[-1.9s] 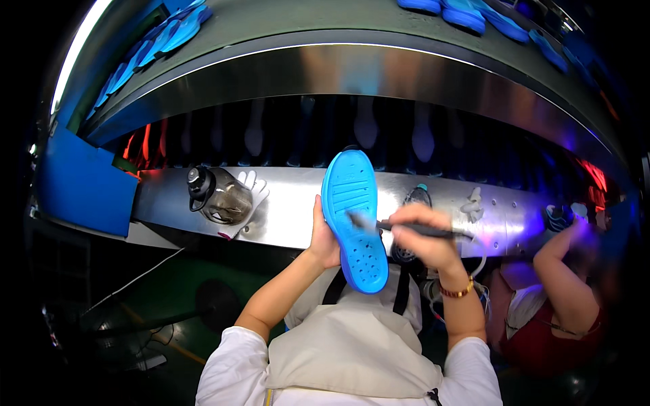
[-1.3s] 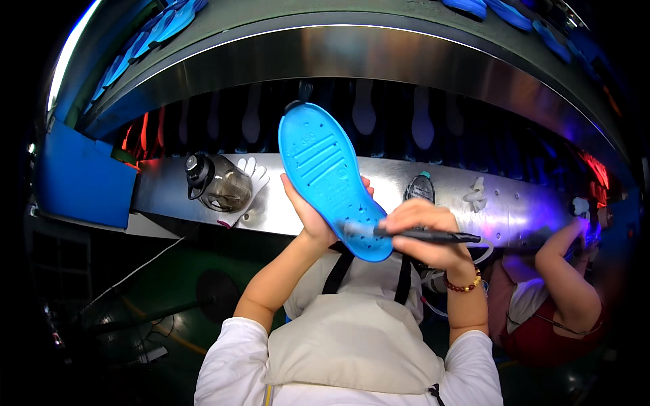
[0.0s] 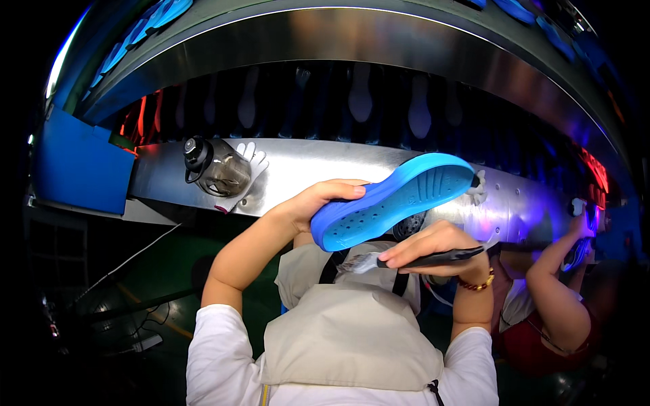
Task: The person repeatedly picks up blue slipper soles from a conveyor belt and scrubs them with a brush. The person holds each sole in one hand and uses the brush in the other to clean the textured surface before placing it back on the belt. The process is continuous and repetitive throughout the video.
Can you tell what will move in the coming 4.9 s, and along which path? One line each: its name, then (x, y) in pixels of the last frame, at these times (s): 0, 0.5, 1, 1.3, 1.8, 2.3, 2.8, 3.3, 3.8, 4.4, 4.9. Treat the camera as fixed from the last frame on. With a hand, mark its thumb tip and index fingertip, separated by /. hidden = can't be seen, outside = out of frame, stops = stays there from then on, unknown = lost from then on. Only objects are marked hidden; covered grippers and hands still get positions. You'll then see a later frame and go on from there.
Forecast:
black-handled brush with tube: (416, 260) (423, 238) (429, 238) (399, 213) (393, 268) (407, 234) (393, 260) (393, 275) (413, 258) (417, 229) (452, 222)
blue slipper sole: (394, 201) (369, 212) (333, 188) (359, 198) (335, 176) (346, 147) (363, 133) (376, 141) (388, 221) (385, 197) (376, 118)
left hand: (360, 191)/(383, 193) (344, 201)/(365, 199) (295, 150)/(337, 157) (317, 158)/(374, 166) (283, 149)/(352, 140) (288, 142)/(355, 133) (312, 156)/(360, 142) (328, 149)/(373, 150) (371, 202)/(380, 214) (355, 182)/(380, 186) (310, 115)/(364, 107)
right hand: (405, 266)/(394, 256) (417, 253)/(407, 241) (417, 244)/(411, 231) (388, 220)/(386, 209) (384, 263)/(379, 252) (408, 240)/(403, 224) (389, 257)/(386, 241) (380, 283)/(374, 273) (407, 265)/(396, 258) (418, 233)/(410, 218) (453, 225)/(450, 214)

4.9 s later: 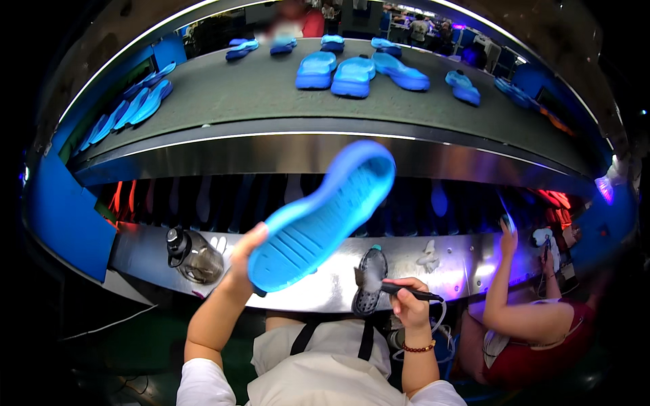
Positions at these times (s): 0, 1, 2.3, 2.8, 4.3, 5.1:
black-handled brush with tube: (396, 289) (412, 291) (392, 271) (349, 296) (378, 295) (389, 320)
blue slipper sole: (321, 215) (262, 78) stops
blue slipper sole: (316, 71) (334, 59) (344, 283) (326, 266) (303, 239) (367, 276)
left hand: (265, 221)/(305, 211) (380, 88)/(361, 78) (316, 258)/(361, 269) (294, 251)/(338, 251) (253, 227)/(319, 218) (326, 272)/(353, 276)
right hand: (397, 292)/(393, 283) (410, 290)/(406, 285) (392, 275)/(389, 264) (342, 294)/(341, 283) (371, 313)/(367, 300) (377, 333)/(368, 323)

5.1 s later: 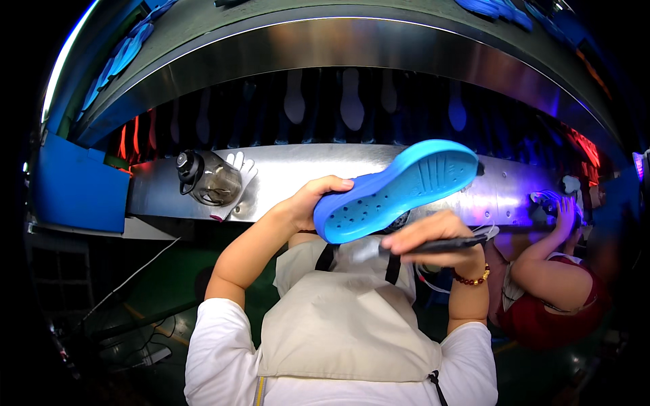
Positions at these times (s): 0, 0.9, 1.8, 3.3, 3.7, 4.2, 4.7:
black-handled brush with tube: (418, 247) (426, 246) (395, 257) (408, 250) (434, 244) (442, 190) (451, 213)
blue slipper sole: (396, 191) (353, 186) (339, 174) (404, 186) (387, 212) (394, 184) (411, 97)
left hand: (349, 184)/(378, 189) (298, 148)/(340, 161) (292, 146)/(354, 140) (368, 166)/(390, 174) (378, 187)/(381, 205) (359, 166)/(384, 176) (336, 93)/(375, 91)
right hand: (403, 260)/(395, 248) (416, 254)/(411, 238) (385, 251)/(379, 238) (400, 253)/(386, 246) (423, 246)/(413, 238) (432, 197)/(425, 187) (449, 216)/(442, 207)

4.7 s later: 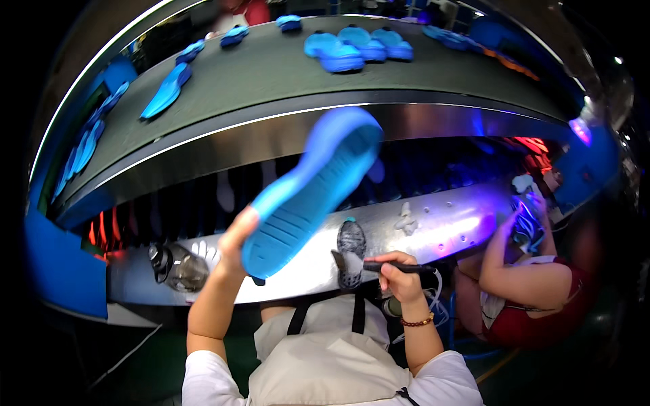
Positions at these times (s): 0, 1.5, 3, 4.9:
black-handled brush with tube: (384, 266) (386, 249) (368, 286) (384, 266)
blue slipper sole: (310, 193) (194, 108) stops
blue slipper sole: (334, 53) (333, 258) (303, 235) (327, 259)
left hand: (251, 204)/(287, 186) (295, 232)/(348, 240) (254, 226)/(318, 213) (290, 242)/(314, 248)
right hand: (382, 269)/(374, 263) (388, 252)/(382, 241) (360, 292)/(353, 282) (378, 276)/(371, 267)

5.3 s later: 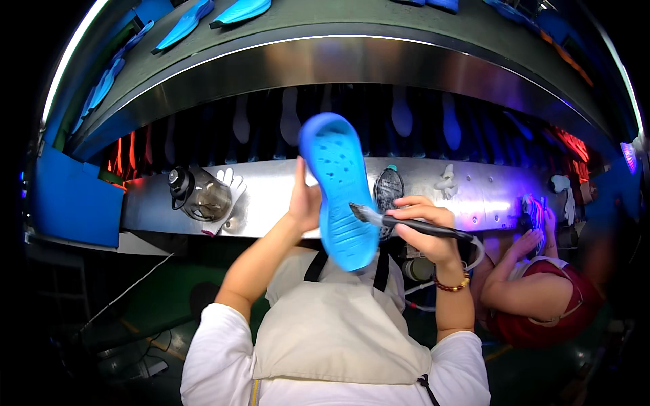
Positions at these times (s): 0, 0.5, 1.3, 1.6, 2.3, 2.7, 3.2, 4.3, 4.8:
black-handled brush with tube: (408, 223) (399, 225) (397, 226) (389, 232) (397, 242) (401, 257) (412, 229) (447, 219) (451, 220)
blue slipper sole: (340, 191) (343, 197) (362, 145) (357, 140) (387, 173) (376, 220) (371, 203) outside outside
left hand: (294, 158)/(350, 165) (303, 160)/(358, 165) (311, 163)/(363, 153) (316, 160)/(356, 151) (340, 158)/(370, 168) (362, 195)/(370, 209) (342, 183)/(366, 191) outside (414, 17)/(408, 4)
right hand: (400, 229)/(396, 215) (381, 241)/(377, 231) (391, 237)/(390, 219) (383, 239)/(380, 223) (384, 263)/(376, 251) (400, 259)/(387, 252) (405, 237)/(395, 221) (449, 219)/(445, 209) (453, 220)/(448, 209)

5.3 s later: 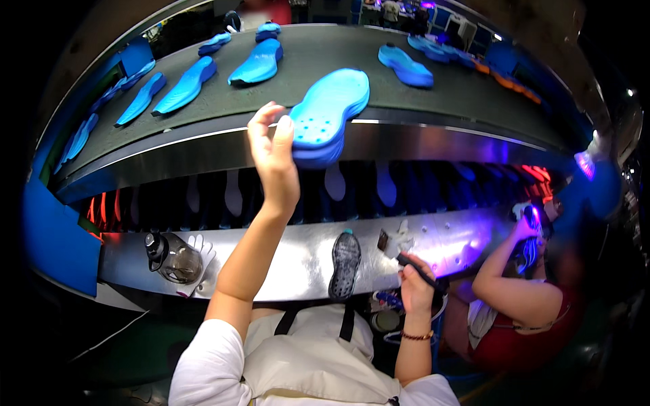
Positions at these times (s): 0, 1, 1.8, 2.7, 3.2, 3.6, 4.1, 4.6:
black-handled brush with tube: (408, 263) (332, 294) (351, 288) (343, 301) (353, 300) (369, 305) (354, 271) (337, 292)
blue slipper sole: (328, 115) (301, 255) (292, 245) (321, 223) (332, 275) (311, 277) (306, 261) (301, 262)
left hand: (294, 122)/(294, 113) (269, 239)/(315, 240) (251, 233)/(309, 228) (275, 242)/(312, 236) (303, 261)/(326, 266) (278, 257)/(302, 268) (267, 232)/(318, 236) (263, 232)/(312, 230)
right hand: (406, 268)/(408, 254) (323, 294)/(319, 285) (338, 299)/(330, 286) (335, 305)/(326, 292) (349, 310)/(336, 300) (361, 312)/(350, 303) (344, 277)/(340, 265) (328, 300)/(322, 289)

